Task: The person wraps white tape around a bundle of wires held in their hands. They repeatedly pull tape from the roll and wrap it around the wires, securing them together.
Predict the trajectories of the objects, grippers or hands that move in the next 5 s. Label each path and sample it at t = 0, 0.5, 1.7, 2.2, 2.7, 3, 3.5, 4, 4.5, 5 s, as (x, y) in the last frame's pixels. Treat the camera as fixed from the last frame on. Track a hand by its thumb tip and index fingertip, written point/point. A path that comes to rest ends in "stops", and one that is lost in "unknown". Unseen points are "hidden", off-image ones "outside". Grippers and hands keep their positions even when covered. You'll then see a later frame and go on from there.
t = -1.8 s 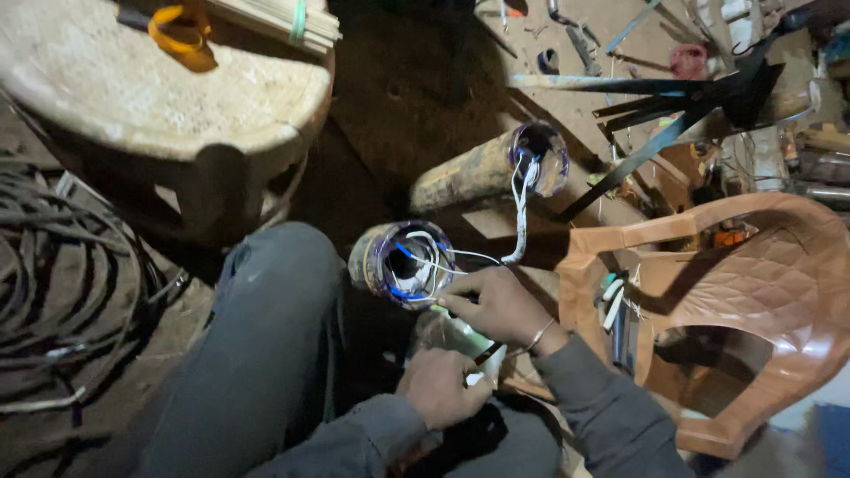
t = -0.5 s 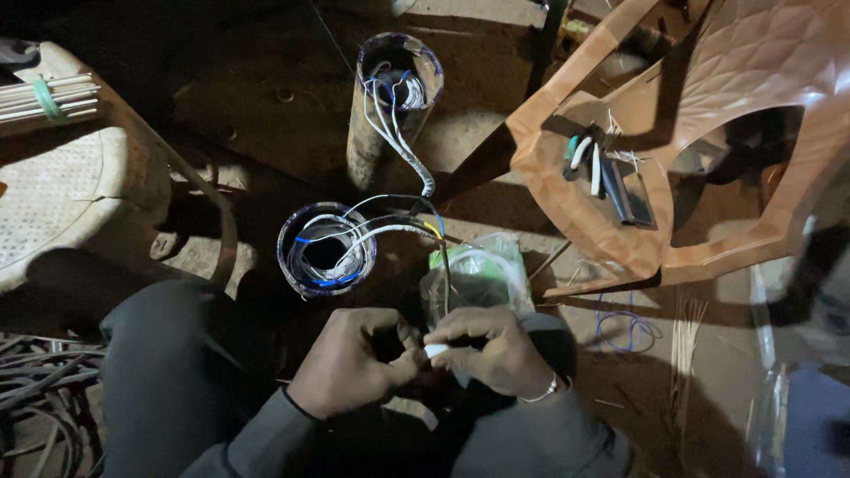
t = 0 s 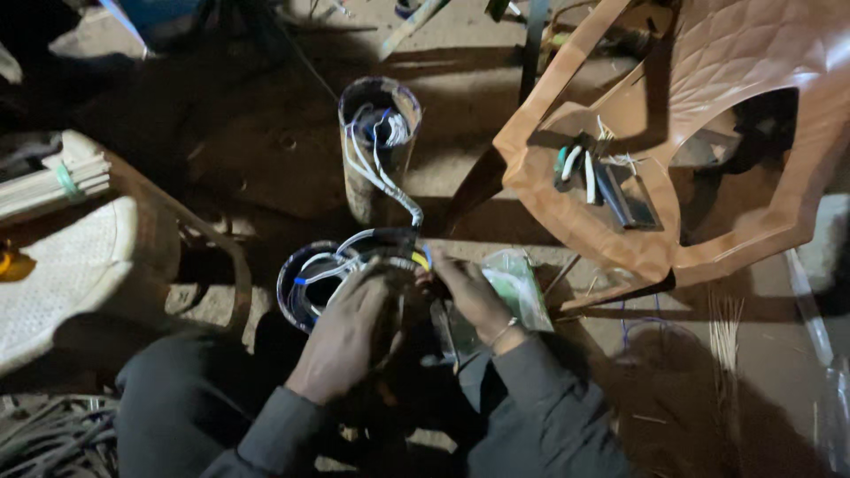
bundle of white lead wires: (412, 264) (392, 264) (315, 237) (351, 240) (355, 243) (343, 248) (337, 257) (326, 250) (346, 250) (345, 244)
left hand: (397, 330)/(392, 283) (370, 294)/(368, 261) (316, 289)/(325, 239) (326, 279)/(335, 255) (335, 286)/(332, 240) (329, 279)/(327, 240) (317, 267)/(322, 244) (329, 291)/(319, 223) (352, 265)/(334, 240) (346, 278)/(330, 228)
right hand: (438, 262)/(430, 267) (388, 283)/(401, 240) (368, 267)/(347, 241) (355, 255)/(343, 245) (353, 252)/(345, 263) (354, 247)/(348, 269) (358, 272)/(353, 272) (360, 284)/(361, 264) (364, 276)/(363, 259) (372, 265)/(371, 259)

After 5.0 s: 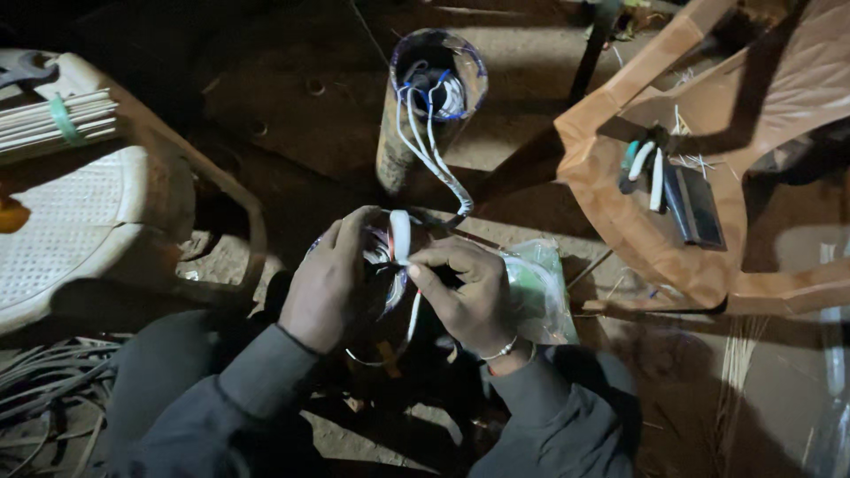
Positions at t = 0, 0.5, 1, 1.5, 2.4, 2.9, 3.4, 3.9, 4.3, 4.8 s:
white tape roll: (398, 235) (386, 263) (409, 226) (357, 221) (384, 237) (394, 296) (375, 227) (362, 219) (355, 223) (397, 299)
bundle of white lead wires: (408, 266) (411, 269) (412, 263) (387, 255) (407, 270) (381, 260) (399, 249) (379, 245) (392, 251) (416, 260)
left hand: (386, 277)/(375, 217) (396, 294)/(391, 233) (386, 272)/(391, 212) (390, 238)/(379, 224) (362, 309)/(380, 251) (339, 274)/(346, 230) (362, 297)/(376, 252) (350, 216)/(345, 225) (390, 254)/(367, 212) (367, 339)/(406, 265)
right hand: (420, 268)/(419, 260) (416, 276)/(415, 263) (430, 274)/(426, 252) (402, 251)/(394, 228) (427, 283)/(408, 271) (405, 270)/(399, 254) (398, 250)/(400, 221) (393, 252)/(383, 235) (417, 259)/(396, 223) (417, 268)/(400, 261)

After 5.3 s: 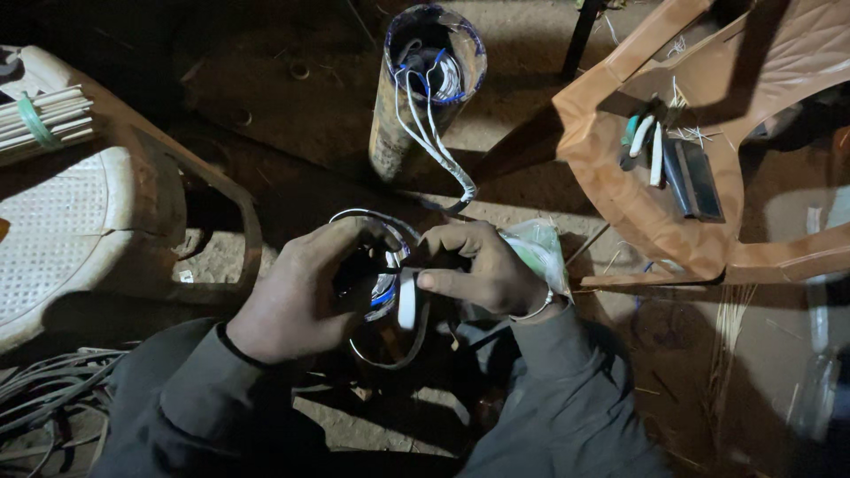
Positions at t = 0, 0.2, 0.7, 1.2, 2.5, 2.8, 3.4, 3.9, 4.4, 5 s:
white tape roll: (406, 300) (399, 281) (381, 236) (400, 294) (395, 275) (386, 221) (394, 279) (377, 227) (393, 276) (367, 225)
bundle of white lead wires: (409, 268) (404, 269) (399, 270) (394, 266) (404, 260) (406, 259) (397, 249) (394, 266) (402, 255) (389, 257)
left hand: (380, 304)/(395, 232) (380, 298)/(394, 234) (399, 256)/(357, 235) (379, 311)/(388, 245) (388, 318)/(400, 228) (395, 257)/(370, 201) (395, 300)/(388, 262) (379, 259)/(361, 248) (395, 313)/(393, 227) (374, 250)/(363, 237)
right hand: (425, 284)/(414, 272) (426, 278)/(417, 255) (417, 277)/(418, 266) (420, 292)/(411, 265) (422, 273)/(416, 250) (410, 245)/(414, 246) (423, 269)/(410, 249) (411, 270)/(408, 262) (415, 269)/(408, 245) (407, 276)/(406, 261)

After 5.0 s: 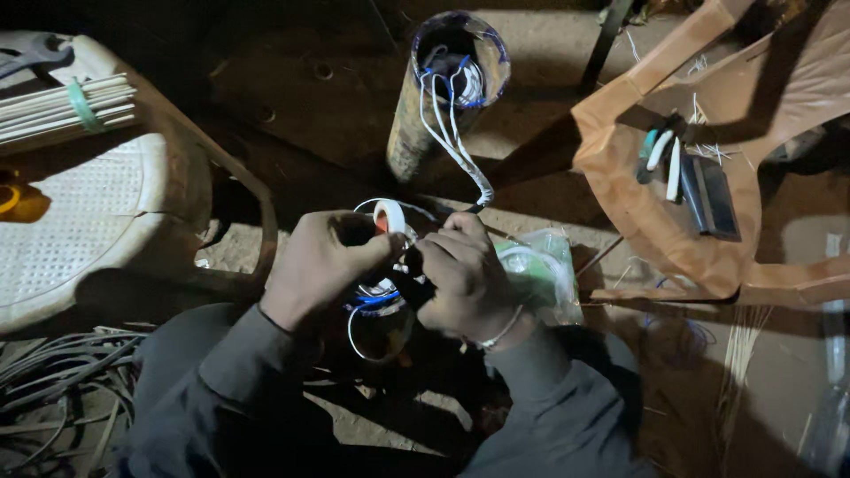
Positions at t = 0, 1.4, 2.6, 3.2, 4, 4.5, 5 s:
white tape roll: (388, 220) (410, 266) (411, 222) (414, 266) (386, 220) (422, 213) (394, 250)
bundle of white lead wires: (408, 252) (421, 240) (434, 246) (426, 241) (414, 247) (432, 239) (428, 239)
left hand: (394, 245)/(382, 232) (406, 294)/(399, 244) (423, 281)/(406, 184) (397, 292)/(412, 233) (395, 243)/(392, 219) (414, 278)/(399, 193) (407, 287)/(409, 227)
right hand: (424, 272)/(424, 257) (435, 253)/(426, 237) (427, 247)/(439, 243) (429, 249)/(418, 222) (417, 271)/(426, 244) (434, 242)/(443, 239) (431, 243)/(427, 229)

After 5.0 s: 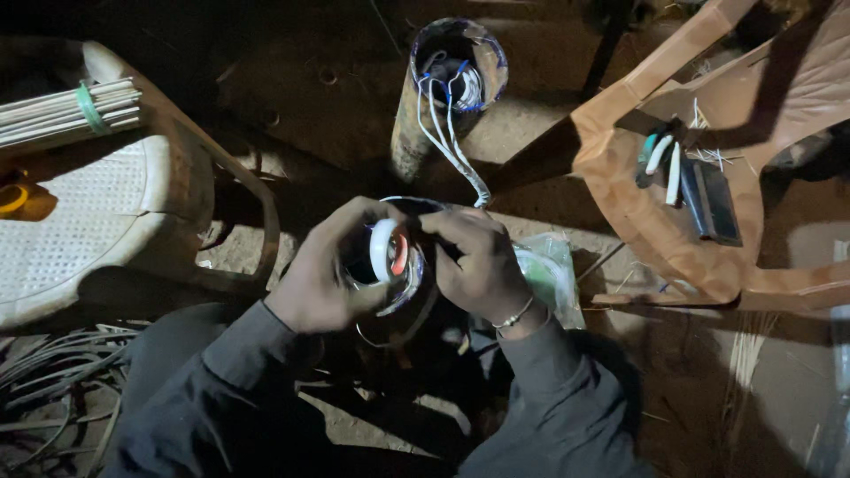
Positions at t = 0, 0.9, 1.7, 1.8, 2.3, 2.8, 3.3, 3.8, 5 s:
white tape roll: (388, 250) (404, 216) (413, 248) (404, 215) (398, 247) (415, 217) (400, 216) (387, 225) hidden
bundle of white lead wires: (422, 239) (420, 256) (432, 240) (419, 243) (427, 231) (438, 248) (413, 241) (427, 229) hidden
left hand: (400, 286)/(403, 227) (418, 245)/(395, 217) (417, 271)/(395, 209) (406, 256)/(378, 197) (404, 269)/(399, 221) (417, 249)/(400, 219) (410, 252)/(378, 208) (410, 245)/(396, 207) unknown
right hand: (425, 244)/(422, 229) (435, 257)/(431, 235) (431, 237)/(431, 227) (429, 241)/(429, 234) (436, 232)/(427, 218) (441, 254)/(434, 243) (433, 239)/(429, 231) (432, 233)/(427, 223) unknown

